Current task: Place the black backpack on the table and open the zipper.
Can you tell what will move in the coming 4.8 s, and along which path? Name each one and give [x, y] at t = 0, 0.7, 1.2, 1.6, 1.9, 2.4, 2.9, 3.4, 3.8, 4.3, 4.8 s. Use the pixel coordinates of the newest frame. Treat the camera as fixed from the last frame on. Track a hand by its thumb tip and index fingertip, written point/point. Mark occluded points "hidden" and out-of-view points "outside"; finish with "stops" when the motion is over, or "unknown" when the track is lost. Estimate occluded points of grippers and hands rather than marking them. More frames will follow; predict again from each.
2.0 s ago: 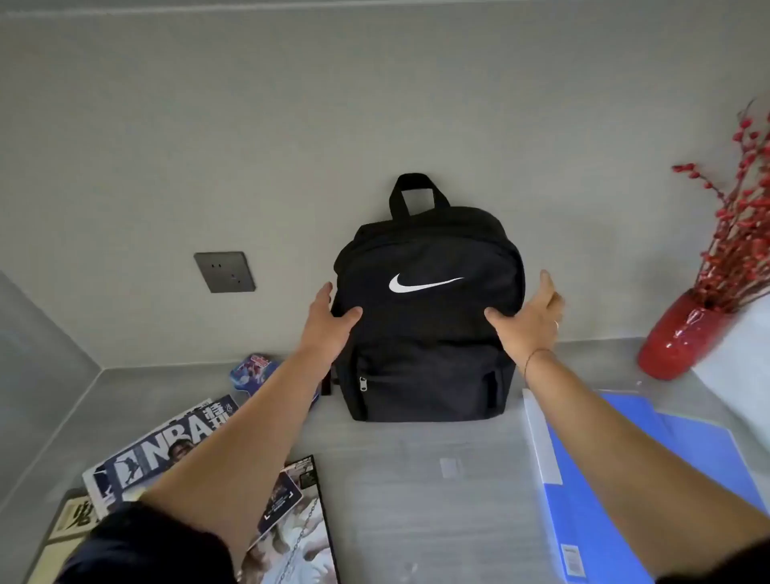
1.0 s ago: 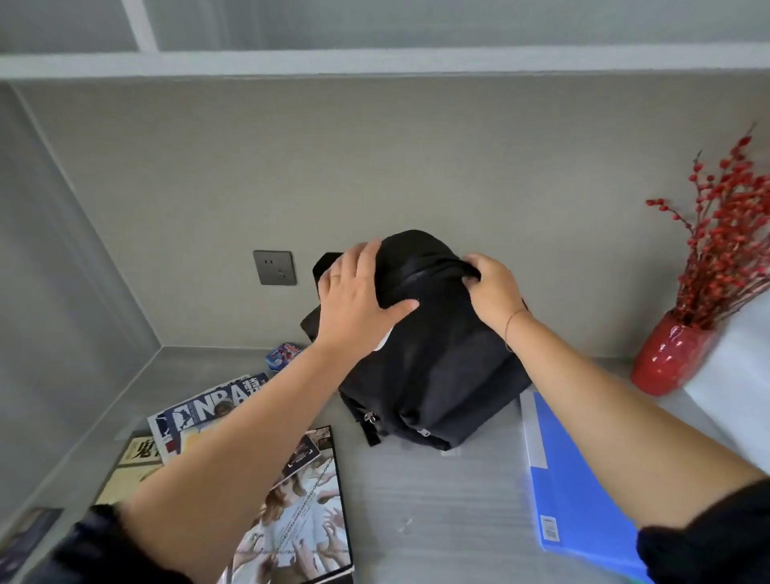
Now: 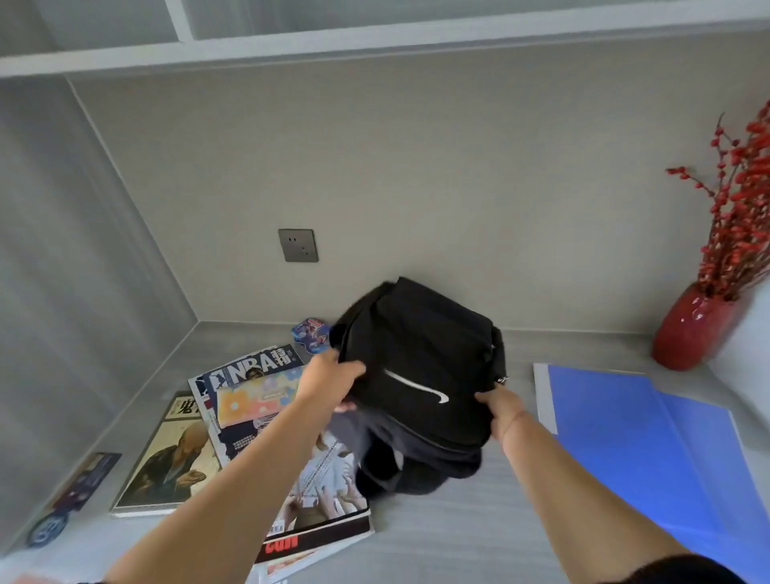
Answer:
black Nike backpack: [416, 379] [445, 436] [440, 397] [445, 402] [453, 419] [445, 431] [439, 438] [438, 438] [442, 439] [443, 416] [449, 430]
left hand: [363, 367]/[356, 365] [430, 368]/[419, 375] [517, 368]/[503, 380] [511, 361]/[505, 370] [471, 356]/[466, 367] [380, 371]/[375, 390] [389, 418]/[379, 407] [513, 415]/[511, 408] [530, 431]/[509, 440] [516, 386]/[505, 395] [515, 471]/[508, 481]
right hand: [474, 400]/[471, 383] [521, 397]/[535, 392] [505, 392]/[514, 392] [511, 385]/[518, 393] [520, 386]/[523, 394] [508, 392]/[513, 400] [518, 411]/[522, 396] [537, 439]/[533, 431] [533, 449]/[537, 459] [535, 504]/[534, 512] [536, 524]/[535, 532]

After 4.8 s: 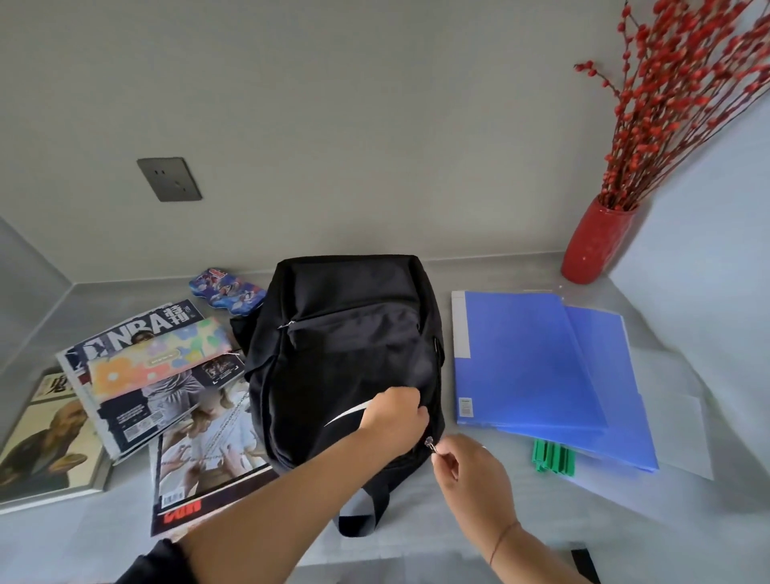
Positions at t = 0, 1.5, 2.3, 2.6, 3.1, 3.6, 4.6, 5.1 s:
black Nike backpack: [349, 371] [331, 373] [341, 374] [344, 372] [343, 377] [344, 376] [357, 376] [350, 346]
left hand: [417, 402]/[410, 413] [348, 417]/[339, 413] [267, 454]/[261, 461] [250, 394]/[250, 402] [281, 375]/[271, 356] [292, 319]/[278, 341] [283, 317]/[273, 331] [503, 365]/[486, 345]
right hand: [435, 449]/[435, 457] [290, 483]/[310, 476] [351, 464]/[355, 462] [357, 449]/[360, 445] [380, 363]/[386, 369] [392, 394]/[406, 323] [446, 309]/[461, 329] [578, 384]/[601, 383]

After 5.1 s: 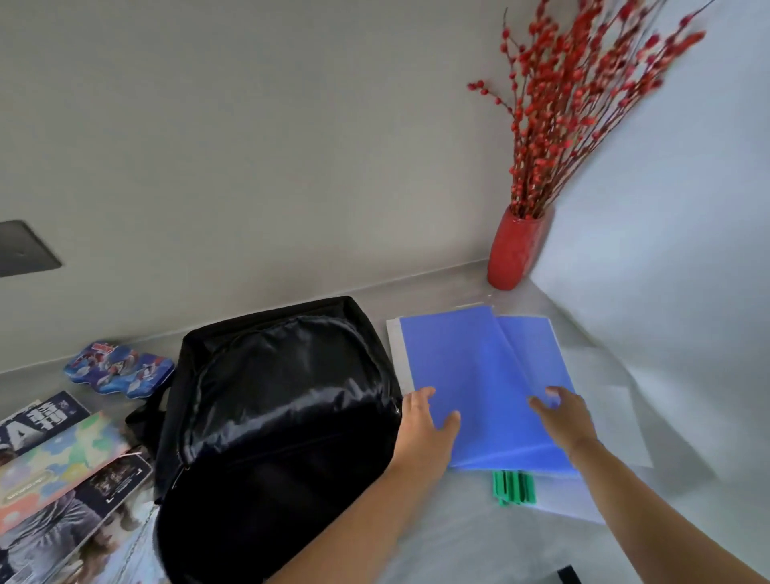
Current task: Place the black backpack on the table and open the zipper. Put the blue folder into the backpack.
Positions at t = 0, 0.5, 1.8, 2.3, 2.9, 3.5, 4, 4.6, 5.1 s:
black Nike backpack: [279, 440] [279, 440] [279, 440] [279, 440] [272, 407] [299, 420] [294, 421] [298, 412] [299, 403]
blue folders: [481, 391] [490, 387] [511, 356] [503, 380] [367, 574] outside outside outside [333, 565]
left hand: [452, 408]/[431, 385] [446, 397]/[409, 388] [472, 360]/[460, 341] [439, 338]/[433, 345] [224, 489]/[240, 489] [254, 466]/[255, 447] [248, 468]/[245, 466] [258, 479]/[274, 458] [280, 431]/[288, 422]
right hand: [526, 402]/[546, 394] [543, 389]/[551, 403] [560, 376]/[559, 341] [551, 373]/[546, 348] [409, 545]/[401, 496] outside/[412, 550] [403, 581]/[393, 552] [400, 572]/[392, 545] [366, 508]/[371, 505]

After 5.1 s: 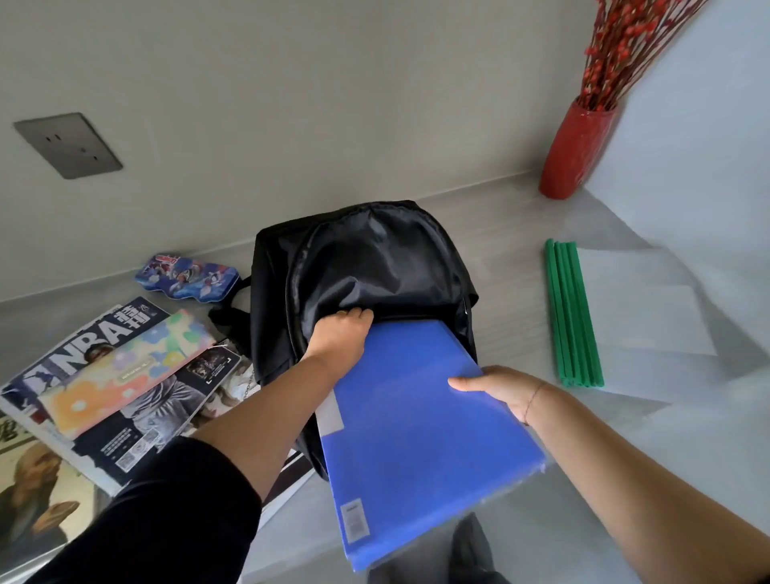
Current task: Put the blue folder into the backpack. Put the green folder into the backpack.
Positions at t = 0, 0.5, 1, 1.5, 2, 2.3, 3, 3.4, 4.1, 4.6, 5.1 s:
black Nike backpack: [361, 307] [363, 321] [363, 334] [360, 336] [347, 312] stops
blue folders: [419, 431] [406, 408] [389, 386] [374, 378] [344, 371] stops
clear folders with green spines: [628, 319] [628, 319] [628, 319] [628, 319] [628, 319] [628, 319] [623, 318] [639, 269] [615, 241] [564, 272] [463, 413]
left hand: [353, 325]/[359, 318] [354, 328]/[360, 320] [359, 322]/[359, 322] [337, 290]/[326, 285] [507, 280]/[502, 274] [561, 300]/[541, 297] [603, 294]/[556, 297] [600, 277]/[595, 256] [555, 277]/[528, 257] [505, 279]/[486, 275] [328, 355]/[335, 349]
right hand: [447, 385]/[445, 386] [445, 388]/[452, 393] [440, 379]/[443, 379] [429, 367]/[445, 371] [594, 291]/[603, 280] [679, 315]/[705, 312] [678, 327]/[674, 324] [665, 307]/[679, 302] [649, 276]/[639, 266] [612, 285]/[602, 281] [509, 393]/[495, 387]

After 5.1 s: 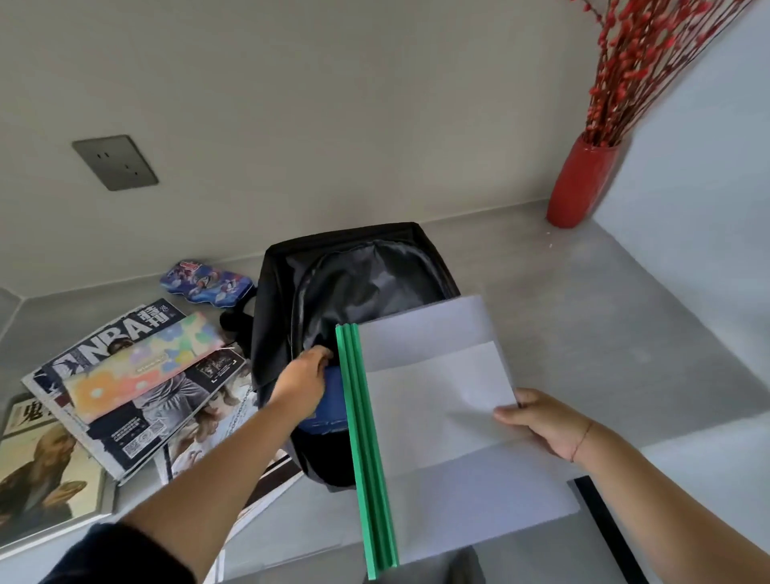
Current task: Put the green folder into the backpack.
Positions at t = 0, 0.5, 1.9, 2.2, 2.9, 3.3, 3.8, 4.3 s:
black Nike backpack: [343, 325] [357, 333] [356, 336] [356, 336] [356, 335] [361, 341] [360, 354] [362, 352]
clear folders with green spines: [445, 427] [434, 487] [406, 456] [412, 456] [402, 443] [390, 437] [372, 394] [372, 388]
left hand: [324, 363]/[332, 358] [326, 337]/[323, 338] [321, 336]/[320, 340] [270, 362]/[296, 350] [261, 372]/[291, 361] [315, 378]/[315, 362] [331, 348]/[329, 352] [332, 345]/[331, 347]
right hand: [493, 413]/[480, 406] [481, 460]/[466, 450] [452, 422]/[444, 422] [457, 422]/[452, 425] [445, 406]/[439, 413] [438, 407]/[437, 408] [424, 396]/[417, 392] [379, 409]/[379, 403]

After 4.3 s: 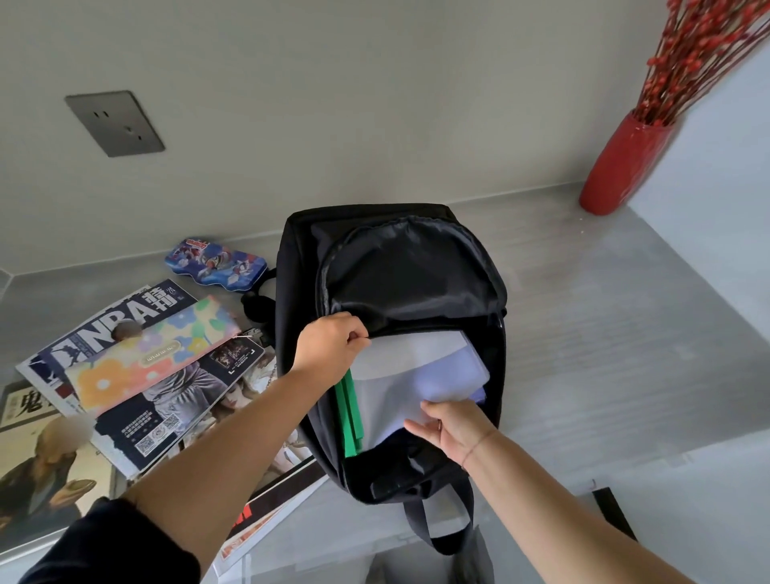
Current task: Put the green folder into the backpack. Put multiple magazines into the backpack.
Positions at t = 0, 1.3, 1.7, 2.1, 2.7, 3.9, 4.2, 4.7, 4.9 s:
black Nike backpack: [392, 343] [420, 295] stops
clear folders with green spines: [407, 383] [464, 342] stops
stack of NBA magazines: [144, 376] [144, 376] [142, 372] [142, 373] [146, 364] [188, 364] [180, 359] [347, 363] [454, 404]
pastel floral pencil case: [154, 354] [154, 354] [154, 354] [140, 354] [120, 330] [44, 336] stops
left hand: [364, 337]/[363, 339] [258, 348]/[229, 334] [106, 426]/[62, 448] [113, 405]/[95, 412] [107, 384]/[98, 401] [152, 441]/[141, 405] [146, 403]/[126, 389] [276, 345]/[283, 353] [325, 303]/[315, 308]
right hand: [416, 407]/[417, 400] [317, 419]/[317, 424] [224, 359]/[240, 338] [228, 358]/[234, 352] [225, 354]/[220, 354] [244, 366]/[223, 337] [232, 371]/[224, 349] [388, 332]/[375, 311] [496, 384]/[482, 368]

